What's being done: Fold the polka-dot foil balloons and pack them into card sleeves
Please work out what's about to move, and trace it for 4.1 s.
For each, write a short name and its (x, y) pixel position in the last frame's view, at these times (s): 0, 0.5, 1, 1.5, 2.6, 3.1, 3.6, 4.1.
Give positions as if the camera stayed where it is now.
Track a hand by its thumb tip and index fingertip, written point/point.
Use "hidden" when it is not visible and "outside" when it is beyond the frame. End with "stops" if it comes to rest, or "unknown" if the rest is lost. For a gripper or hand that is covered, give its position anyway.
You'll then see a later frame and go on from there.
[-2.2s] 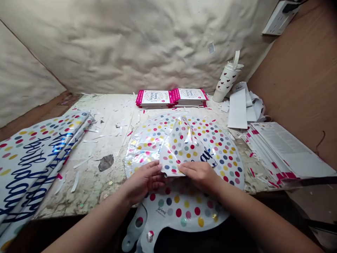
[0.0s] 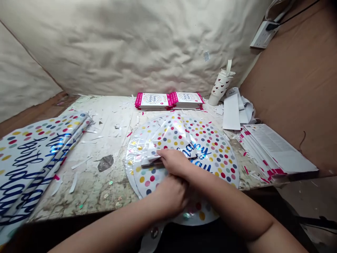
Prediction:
polka-dot foil birthday balloon: (168, 142) (160, 141) (159, 152) (166, 167) (171, 155) (175, 156) (183, 188) (181, 155)
left hand: (189, 198)/(193, 184) (144, 177)/(150, 174) (161, 170)/(165, 173) (143, 137)/(139, 128) (173, 172)/(173, 154) (179, 175)/(177, 158) (174, 186)/(185, 175) (174, 154)/(169, 161)
right hand: (161, 160)/(156, 154) (159, 162)/(154, 157) (172, 172)/(162, 169) (186, 180)/(176, 176) (192, 145)/(194, 152) (194, 171)/(185, 167) (196, 183)/(184, 180) (194, 148)/(193, 153)

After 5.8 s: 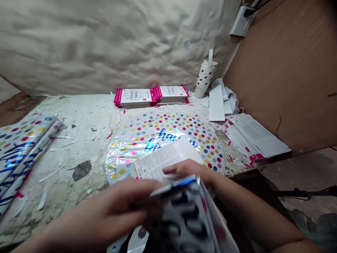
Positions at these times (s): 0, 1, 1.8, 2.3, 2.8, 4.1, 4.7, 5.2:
polka-dot foil birthday balloon: hidden (198, 144) (199, 151) (196, 151) hidden hidden hidden hidden
white and pink card sleeve: (164, 162) (166, 171) (169, 177) (171, 179) (169, 174) (181, 180) (179, 175) (170, 154)
right hand: (169, 190)/(160, 177) (201, 144)/(201, 142) (205, 151)/(200, 147) (193, 143)/(197, 144) (183, 152)/(186, 150) (174, 155)/(170, 156) (173, 160)/(169, 163) (203, 181)/(199, 158)

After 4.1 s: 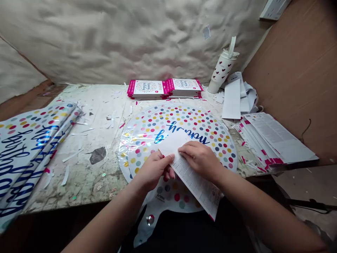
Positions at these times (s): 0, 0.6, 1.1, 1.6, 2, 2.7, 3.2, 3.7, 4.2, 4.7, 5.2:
white and pink card sleeve: (192, 176) (191, 171) (183, 148) (170, 144) (168, 145) (167, 141) (171, 144) (171, 147) (194, 129) (143, 84) (147, 86)
left hand: (177, 156)/(175, 166) (180, 158)/(179, 174) (173, 154)/(175, 160) (157, 168)/(164, 165) (165, 177)/(172, 172) (161, 174)/(167, 175) (161, 159)/(164, 163) (162, 160)/(163, 160) (164, 143)/(164, 123) (149, 94)/(152, 90) (177, 166)/(177, 165)
right hand: (185, 150)/(181, 151) (183, 155)/(179, 157) (214, 180)/(211, 156) (189, 159)/(180, 155) (182, 173)/(177, 169) (180, 164)/(172, 158) (177, 174)/(170, 164) (189, 165)/(192, 171) (202, 135)/(199, 129) (213, 156)/(207, 152) (212, 194)/(197, 185)

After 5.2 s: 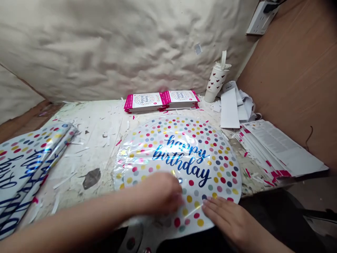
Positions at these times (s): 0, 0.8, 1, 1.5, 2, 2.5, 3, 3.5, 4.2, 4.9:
polka-dot foil birthday balloon: (180, 162) (180, 165) (179, 168) (180, 161) (178, 143) (179, 148) (176, 144) (158, 143) (153, 140) (219, 105)
left hand: (178, 188)/(177, 186) (131, 191)/(141, 168) (136, 203)/(153, 187) (133, 168)/(141, 167) (154, 157)/(153, 146) (164, 173)/(164, 157) (194, 180)/(186, 157) unknown
right hand: (218, 220)/(202, 208) (204, 199)/(189, 196) (219, 216)/(198, 201) (231, 163)/(225, 162) (220, 141)/(224, 145) (190, 173)/(195, 153) (206, 152)/(220, 143) (134, 177)/(139, 156) (140, 169)/(139, 155) (221, 129)/(219, 126)

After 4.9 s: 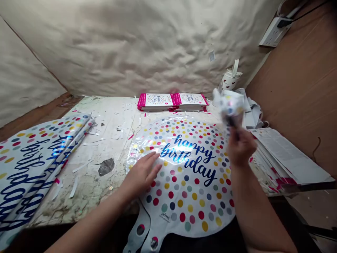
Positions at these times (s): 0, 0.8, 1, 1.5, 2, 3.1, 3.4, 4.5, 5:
polka-dot foil birthday balloon: (231, 109) (173, 155) (189, 143) (186, 141) (175, 137) (159, 144) (159, 147) (176, 183) (175, 181)
left hand: (161, 165)/(161, 155) (167, 177)/(163, 168) (154, 164)/(149, 150) (197, 169)/(198, 149) unknown
right hand: (232, 131)/(230, 128) (197, 156)/(191, 150) (225, 136)/(225, 136) (225, 141)/(227, 138) (184, 147)/(179, 137) unknown

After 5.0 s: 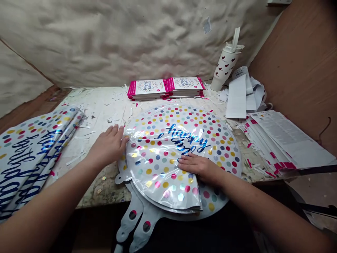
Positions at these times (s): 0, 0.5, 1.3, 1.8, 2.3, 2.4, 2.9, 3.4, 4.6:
polka-dot foil birthday balloon: (166, 170) (166, 171) (170, 168) (169, 160) (162, 154) (161, 155) (162, 154) (180, 171) (172, 148)
left hand: (126, 138)/(123, 128) (134, 142)/(136, 140) (187, 157)/(194, 143) (172, 166)/(179, 150) (165, 185)/(169, 162) (176, 192)/(176, 165) (174, 191)/(176, 165) (166, 179)/(179, 167) (165, 151)/(160, 153)
right hand: (190, 170)/(177, 167) (190, 171)/(178, 167) (199, 178)/(190, 177) (196, 149)/(196, 157) (188, 138)/(192, 147) (184, 143)/(186, 138) (192, 160)/(183, 155) (196, 170)/(198, 150) (169, 158)/(169, 140)

